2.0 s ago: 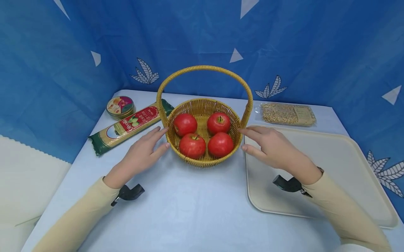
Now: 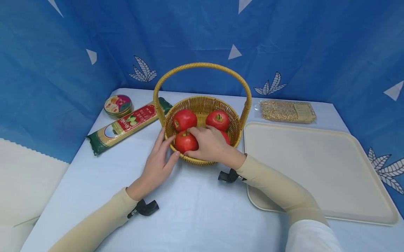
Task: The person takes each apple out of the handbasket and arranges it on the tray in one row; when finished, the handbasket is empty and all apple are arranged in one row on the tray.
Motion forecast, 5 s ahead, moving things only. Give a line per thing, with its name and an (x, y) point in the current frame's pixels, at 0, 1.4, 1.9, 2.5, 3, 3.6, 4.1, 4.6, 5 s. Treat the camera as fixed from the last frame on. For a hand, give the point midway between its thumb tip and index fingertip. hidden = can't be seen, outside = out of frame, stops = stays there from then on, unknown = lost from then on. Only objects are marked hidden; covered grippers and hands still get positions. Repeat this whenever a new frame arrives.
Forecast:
red apple: (187, 143) (187, 144) (190, 141) (216, 134) (242, 139) (265, 134) (262, 132) stops
right hand: (185, 143) (180, 147) (183, 143) (211, 135) (241, 139) (267, 129) stops

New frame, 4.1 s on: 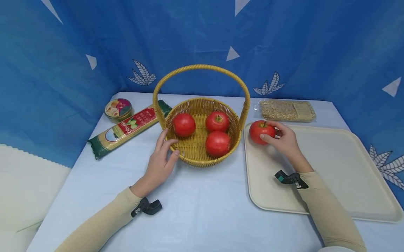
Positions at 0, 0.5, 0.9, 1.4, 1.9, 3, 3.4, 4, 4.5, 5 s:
right hand: (265, 128) (264, 129) (265, 128) (266, 127) (265, 128) (262, 128) (227, 134) (206, 140) stops

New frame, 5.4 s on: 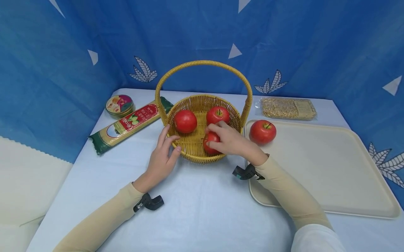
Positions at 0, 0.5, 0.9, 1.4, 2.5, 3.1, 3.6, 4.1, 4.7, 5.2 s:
red apple: (215, 143) (215, 142) (215, 142) (215, 141) (244, 134) (279, 130) (295, 128) (295, 131) (291, 134) (290, 134)
right hand: (206, 139) (208, 145) (208, 145) (207, 143) (241, 135) (278, 127) (297, 122) (297, 126) (293, 130) (294, 132)

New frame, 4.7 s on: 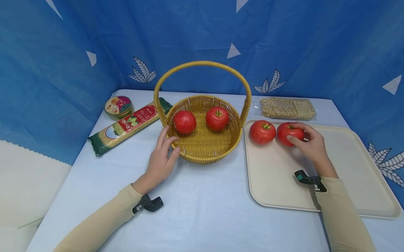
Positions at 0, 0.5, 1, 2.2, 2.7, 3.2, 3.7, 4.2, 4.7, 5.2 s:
red apple: (217, 119) (217, 119) (217, 119) (217, 119) (217, 119) (217, 119) (217, 118) (216, 118) (213, 120) (208, 123)
right hand: (292, 130) (293, 132) (294, 131) (299, 126) (273, 129) (235, 135) (214, 119) (212, 116) (213, 122) (209, 126)

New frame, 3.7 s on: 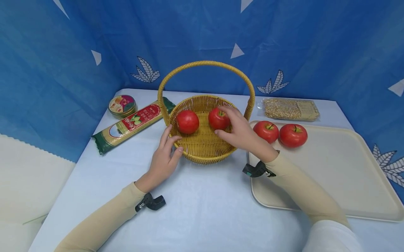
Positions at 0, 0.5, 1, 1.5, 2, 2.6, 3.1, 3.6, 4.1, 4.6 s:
red apple: (220, 118) (219, 118) (216, 120) (211, 123) (209, 125) (209, 127) (212, 131) stops
right hand: (217, 119) (215, 116) (215, 121) (212, 125) (209, 128) (208, 130) (208, 132) (206, 133) (207, 131) (207, 128)

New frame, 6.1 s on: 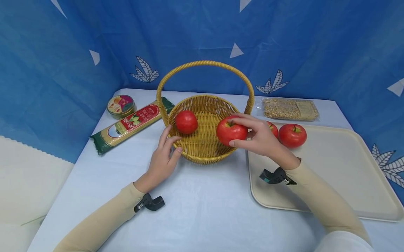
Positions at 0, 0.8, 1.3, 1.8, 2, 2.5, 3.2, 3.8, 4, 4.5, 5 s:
red apple: (232, 132) (288, 133) (318, 131) (328, 133) (328, 135) (324, 138) (319, 137) (317, 138) stops
right hand: (230, 131) (292, 131) (326, 126) (335, 127) (334, 129) (329, 132) (321, 133) stops

